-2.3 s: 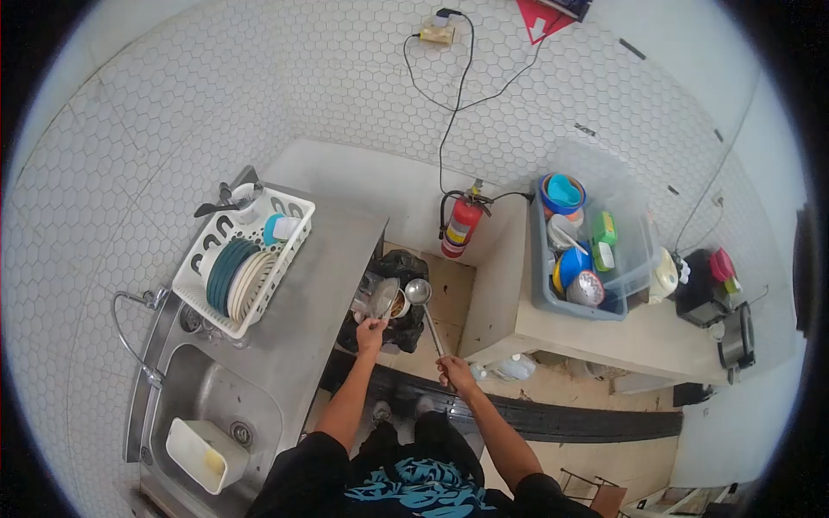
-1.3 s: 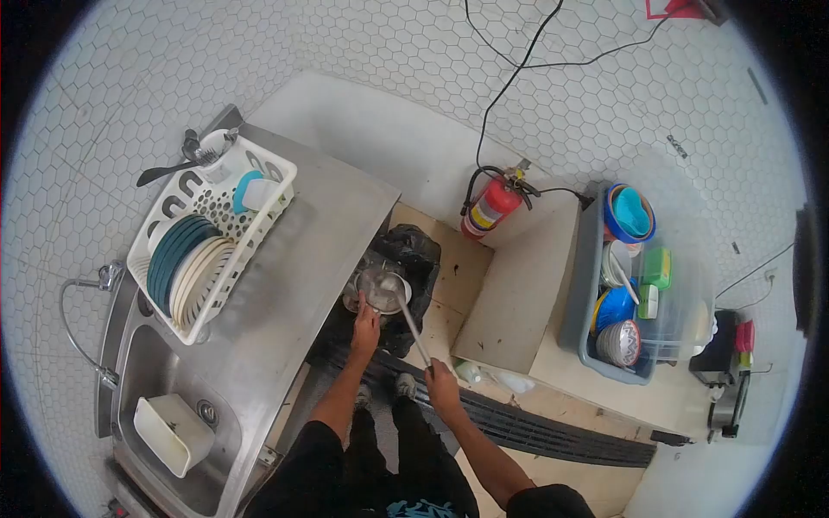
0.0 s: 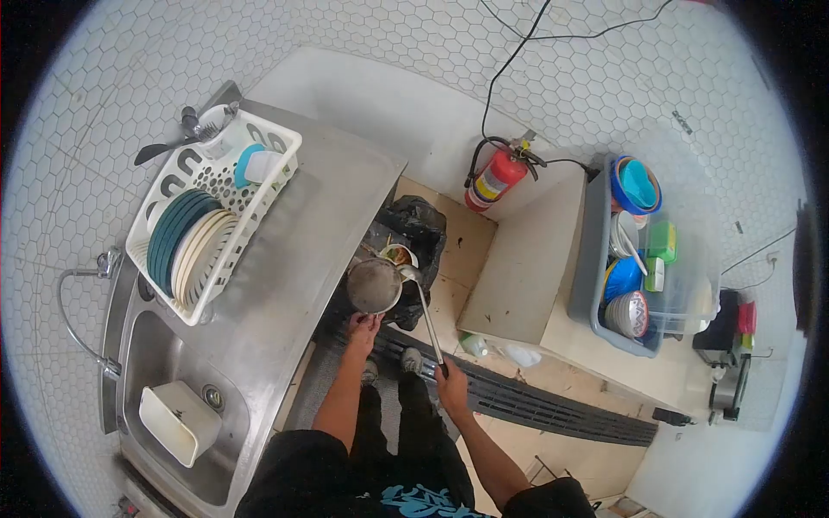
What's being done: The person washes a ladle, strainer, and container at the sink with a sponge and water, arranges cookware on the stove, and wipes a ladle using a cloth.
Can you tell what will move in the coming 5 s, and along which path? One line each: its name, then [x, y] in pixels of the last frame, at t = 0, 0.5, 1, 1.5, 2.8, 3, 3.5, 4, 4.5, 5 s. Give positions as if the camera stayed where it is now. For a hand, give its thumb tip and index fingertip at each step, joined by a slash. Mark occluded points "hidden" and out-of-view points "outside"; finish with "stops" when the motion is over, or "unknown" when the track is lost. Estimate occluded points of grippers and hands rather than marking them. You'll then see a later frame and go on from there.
long metal ladle: [426, 316] [427, 308] [414, 319] [418, 315] [190, 405] [181, 402] [173, 410] [162, 409] [160, 405] [149, 392]
round mesh strainer: [374, 286] [387, 271] [388, 273] [395, 276] [199, 398] [203, 398] [227, 387] [241, 396] stops
left hand: [372, 314]/[369, 311] [377, 298]/[373, 293] [380, 298]/[375, 294] [381, 308]/[380, 304] [196, 437]/[193, 434] [193, 436]/[192, 434] [217, 415]/[215, 408] [222, 405]/[218, 398] [165, 407]/[170, 404] [149, 391]/[154, 390]
right hand: [440, 369]/[443, 362] [434, 365]/[443, 351] [432, 368]/[440, 354] [437, 367]/[445, 354] [239, 451]/[236, 443] [223, 453]/[222, 444] [198, 435]/[200, 436] [184, 426]/[185, 433] [105, 285]/[112, 271] [106, 262]/[105, 255]

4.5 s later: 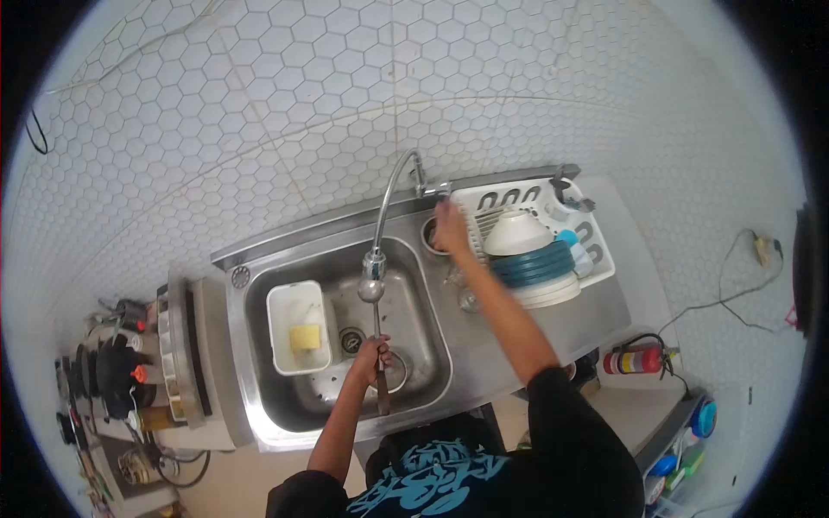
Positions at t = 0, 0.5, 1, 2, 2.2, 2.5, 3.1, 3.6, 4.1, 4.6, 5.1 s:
long metal ladle: [377, 330] [373, 310] [367, 294] [378, 309] [382, 318] [350, 330] [313, 408] [252, 426] [273, 344] [303, 355] [303, 355]
yellow sponge: [304, 337] [304, 337] [304, 337] [304, 337] [304, 337] [304, 337] [292, 339] [291, 322] [291, 336] [304, 309] [309, 308]
left hand: [385, 338]/[389, 339] [375, 310]/[381, 314] [374, 287]/[382, 288] [384, 292]/[385, 294] [381, 299]/[380, 305] [371, 343]/[372, 349] [314, 435]/[321, 429] [257, 455]/[270, 449] [278, 360]/[291, 370] [302, 370]/[315, 386] [303, 372]/[315, 388]
right hand: [437, 205]/[443, 201] [441, 187]/[440, 180] [361, 286]/[364, 292] [390, 338]/[390, 331] [399, 353]/[399, 346] [349, 339]/[349, 338] [305, 350]/[287, 341] [288, 329]/[288, 316] [292, 353]/[293, 341] [295, 299]/[297, 307] [300, 303]/[299, 304]

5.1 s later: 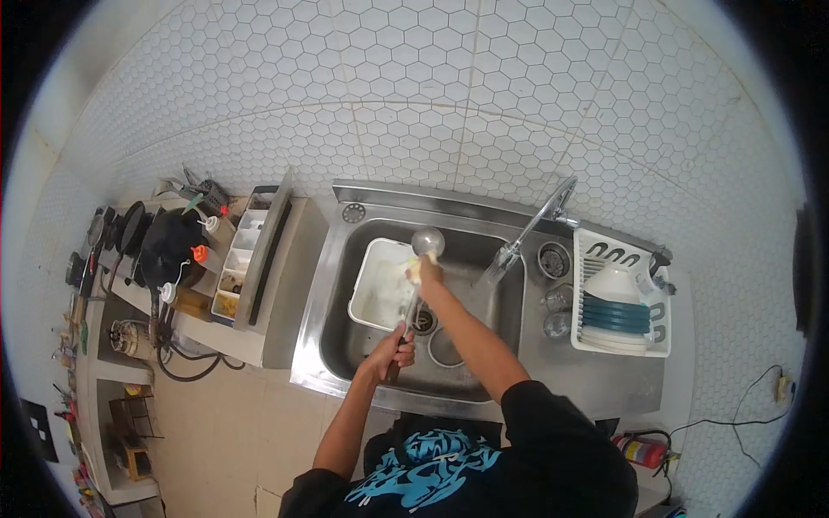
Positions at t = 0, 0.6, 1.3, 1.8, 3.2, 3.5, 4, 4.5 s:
long metal ladle: [412, 306] [409, 258] [384, 285] [395, 330] [403, 333] [405, 328] [377, 315] [396, 318]
yellow sponge: [417, 269] [391, 297] [428, 308] [399, 297] [409, 276] [414, 269] [426, 271] [407, 248]
left hand: [404, 321]/[408, 340] [372, 306]/[366, 308] [388, 297]/[390, 313] [398, 352]/[400, 356] [402, 356]/[396, 358] [409, 355]/[401, 348] [379, 320]/[383, 332] [395, 333]/[392, 339]
right hand: [414, 261]/[410, 262] [387, 291]/[387, 290] [422, 302]/[419, 306] [402, 281]/[408, 292] [413, 291]/[413, 282] [399, 281]/[412, 278] [412, 280]/[417, 274] [411, 252]/[414, 251]

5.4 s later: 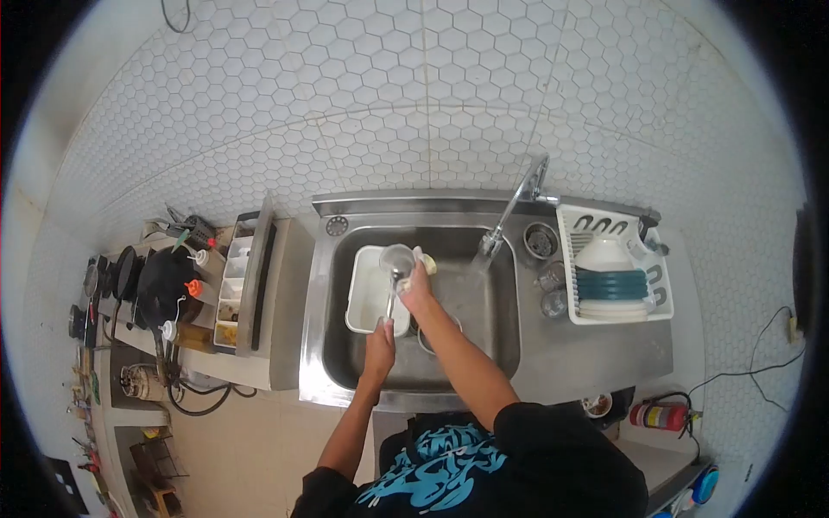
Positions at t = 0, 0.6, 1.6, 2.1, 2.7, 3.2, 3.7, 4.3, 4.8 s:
long metal ladle: [390, 306] [443, 307] [461, 291] [458, 286] [461, 277] [459, 262] [466, 271] [493, 315] [508, 317]
yellow sponge: [425, 264] [533, 324] [548, 324] stops
left hand: [390, 321]/[388, 327] [448, 296]/[448, 308] [462, 281]/[472, 281] [457, 272]/[467, 267] [471, 265]/[482, 267] [454, 283]/[464, 286] [479, 280]/[482, 280] [469, 287]/[478, 302] [473, 278]/[469, 267]
right hand: [413, 250]/[404, 249] [529, 334]/[541, 312] [470, 258]/[467, 266] [471, 250]/[462, 259] [464, 266]/[463, 269] [459, 271]/[461, 276] [479, 275]/[479, 284] [524, 339]/[512, 341] [545, 359]/[534, 358]

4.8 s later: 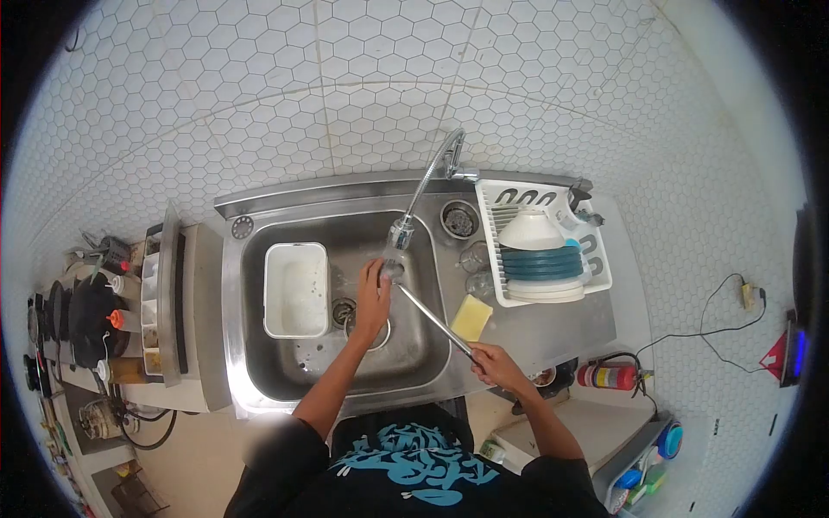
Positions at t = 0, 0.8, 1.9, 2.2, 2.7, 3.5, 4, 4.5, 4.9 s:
long metal ladle: [427, 312] [428, 318] [426, 320] [419, 313] [364, 254] [354, 252] [418, 312] [396, 298] [364, 240]
left hand: [383, 274]/[378, 263] [397, 284]/[390, 266] [383, 286]/[379, 275] [379, 276]/[376, 272] [360, 244]/[369, 245] [381, 269]/[395, 264] [392, 289]/[399, 290] [384, 280]/[393, 282] [381, 250]/[381, 249]
right hand: [474, 354]/[462, 353] [471, 365]/[463, 342] [463, 369]/[457, 342] [453, 366]/[453, 341] [395, 293]/[399, 286] [396, 272]/[394, 269] [452, 335]/[454, 337] [425, 327]/[427, 325] [380, 271]/[379, 259]

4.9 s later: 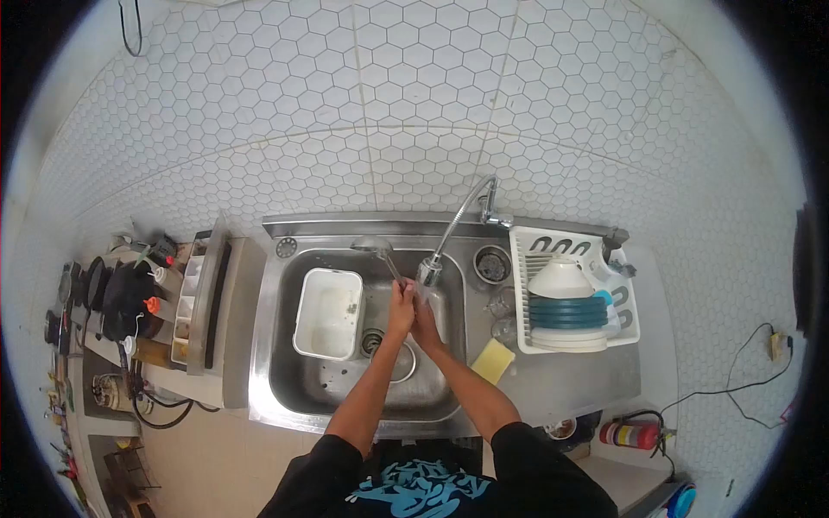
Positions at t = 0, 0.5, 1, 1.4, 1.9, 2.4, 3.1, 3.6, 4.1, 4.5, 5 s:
long metal ladle: [395, 273] [357, 292] [350, 315] [347, 327] [306, 354] [260, 347] [192, 311] [91, 225] [112, 230] [132, 220] [116, 224]
clear condiment tray lid: [207, 293] [207, 293] [207, 293] [207, 293] [205, 300] [189, 299] [177, 320] stops
left hand: [409, 285]/[410, 284] [364, 307]/[366, 300] [370, 344]/[357, 323] [368, 349]/[362, 329] [217, 350]/[204, 331] [178, 341]/[165, 321] [216, 326]/[219, 313] [102, 226]/[102, 216] [91, 276]/[96, 271] [94, 283]/[98, 279] [87, 264]/[94, 259]
right hand: [407, 304]/[407, 293] [365, 297]/[368, 279] [359, 321]/[362, 319] [343, 328]/[347, 319] [320, 351]/[316, 338] [271, 350]/[263, 333] [176, 308]/[176, 303] [81, 227]/[80, 221] [107, 224]/[111, 221] [128, 215]/[133, 215] [113, 217]/[117, 218]

